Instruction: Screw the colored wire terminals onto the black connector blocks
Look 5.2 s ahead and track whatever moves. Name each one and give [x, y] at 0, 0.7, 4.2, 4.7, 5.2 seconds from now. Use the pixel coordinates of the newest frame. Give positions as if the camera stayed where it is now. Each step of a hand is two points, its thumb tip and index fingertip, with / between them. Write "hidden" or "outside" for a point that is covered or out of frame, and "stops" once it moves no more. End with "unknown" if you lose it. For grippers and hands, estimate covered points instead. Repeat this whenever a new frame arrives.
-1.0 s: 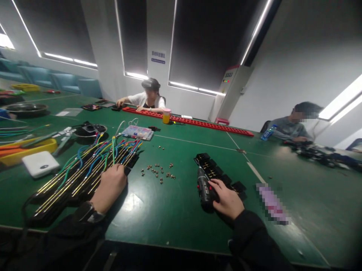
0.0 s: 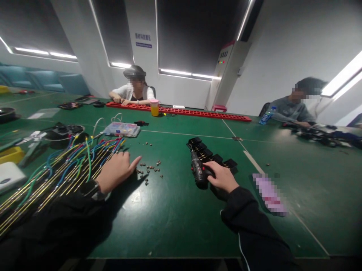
left hand: [140, 160]/[132, 160] [145, 174]/[142, 166] unknown

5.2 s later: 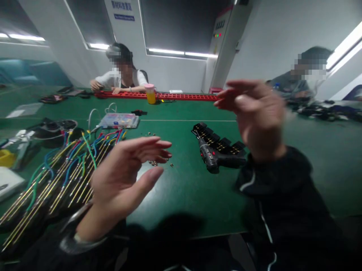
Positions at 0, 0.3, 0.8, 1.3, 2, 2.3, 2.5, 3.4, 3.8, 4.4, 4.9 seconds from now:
black connector block: [200, 129] [196, 127] [191, 116] [190, 160] [190, 165] [191, 165] [190, 166] [190, 169] [186, 167] [184, 167] [187, 169]
black strip with brass rails and colored wires: [105, 160] [105, 160] [105, 160] [102, 168] [113, 176] [141, 205] [135, 224] [128, 201] stops
left hand: [162, 165]/[161, 145] [163, 163]/[164, 157] [145, 151]/[142, 146] [120, 157]/[116, 154] [132, 160]/[123, 151] [152, 198]/[152, 184] [156, 215]/[161, 205] [165, 169]/[163, 167] [168, 175]/[167, 176] [178, 182]/[170, 191] [176, 178]/[181, 173]
right hand: [213, 106]/[212, 98] [197, 123]/[200, 121] [188, 119]/[196, 110] [188, 161]/[193, 149] [189, 163]/[192, 151] [189, 164]/[192, 152] [189, 163]/[192, 152] [188, 165]/[194, 155] [190, 176]/[187, 160] [187, 177]/[182, 162] [187, 177]/[182, 163]

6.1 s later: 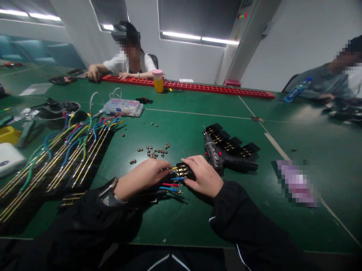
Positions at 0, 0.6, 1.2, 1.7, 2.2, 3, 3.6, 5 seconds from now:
black connector block: [182, 170] [163, 181] [163, 181] [163, 181] [163, 181] [168, 176] [176, 176] [187, 169]
small metal screw: hidden hidden hidden [167, 151] [165, 147] [172, 165] hidden hidden
left hand: [171, 171]/[168, 174] [170, 166]/[169, 165] [140, 150]/[138, 150] [157, 154]/[157, 160] [165, 158]/[161, 168] [172, 166]/[170, 175] [167, 172]/[169, 172] [168, 168]/[168, 171]
right hand: [186, 178]/[182, 161] [180, 158]/[178, 152] [162, 158]/[164, 152] [163, 160]/[165, 154] [166, 150]/[168, 149] [177, 167]/[174, 165] [179, 170]/[175, 166] [225, 163]/[218, 146]

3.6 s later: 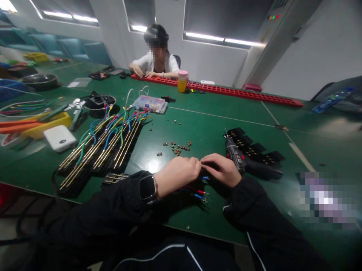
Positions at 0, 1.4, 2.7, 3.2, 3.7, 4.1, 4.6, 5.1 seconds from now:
black cordless drill: [245, 164] [239, 164] [282, 167] [276, 172] [271, 170] [273, 168] [274, 171] [250, 134]
left hand: [193, 167]/[194, 168] [193, 164]/[191, 167] [200, 159]/[197, 166] [199, 157]/[197, 163] [199, 158]/[197, 162] [198, 157]/[197, 162] [199, 159]/[198, 163] [202, 165]/[201, 168]
right hand: [205, 167]/[201, 163] [246, 167]/[240, 150] [279, 180]/[264, 151] [273, 186]/[259, 157] [269, 185]/[259, 163] [270, 181]/[258, 169] [270, 188]/[258, 158] [244, 155]/[229, 146]

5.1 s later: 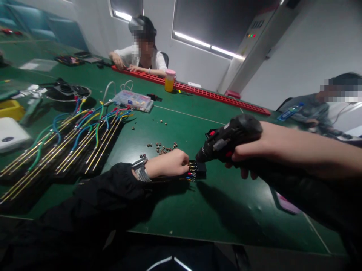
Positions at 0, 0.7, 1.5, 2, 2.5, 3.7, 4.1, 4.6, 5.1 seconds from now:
black cordless drill: [233, 139] [240, 143] [264, 160] [267, 160] [264, 158] [223, 138] [223, 141] [252, 149] [251, 149]
left hand: [187, 166]/[186, 170] [183, 153]/[183, 157] [185, 155]/[183, 160] [185, 156]/[180, 163] [186, 158]/[180, 165] [191, 152]/[184, 159] [190, 148]/[189, 155] [186, 155]/[183, 162] [186, 154]/[181, 161]
right hand: [227, 158]/[213, 149] [234, 157]/[225, 147] [256, 176]/[249, 167] [260, 176]/[255, 171] [259, 171]/[251, 169] [218, 152]/[208, 143] [217, 155]/[213, 149] [245, 163]/[239, 153] [244, 163]/[234, 143]

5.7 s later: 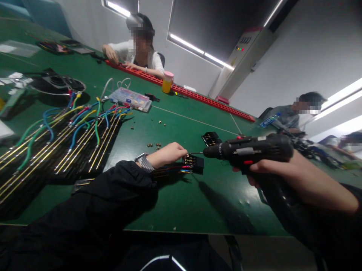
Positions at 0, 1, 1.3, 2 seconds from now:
black cordless drill: [253, 153] [230, 135] [223, 135] [223, 142]
right hand: [248, 164]/[245, 160] [226, 144]/[221, 139] [218, 143]/[214, 142] [216, 155]/[210, 147]

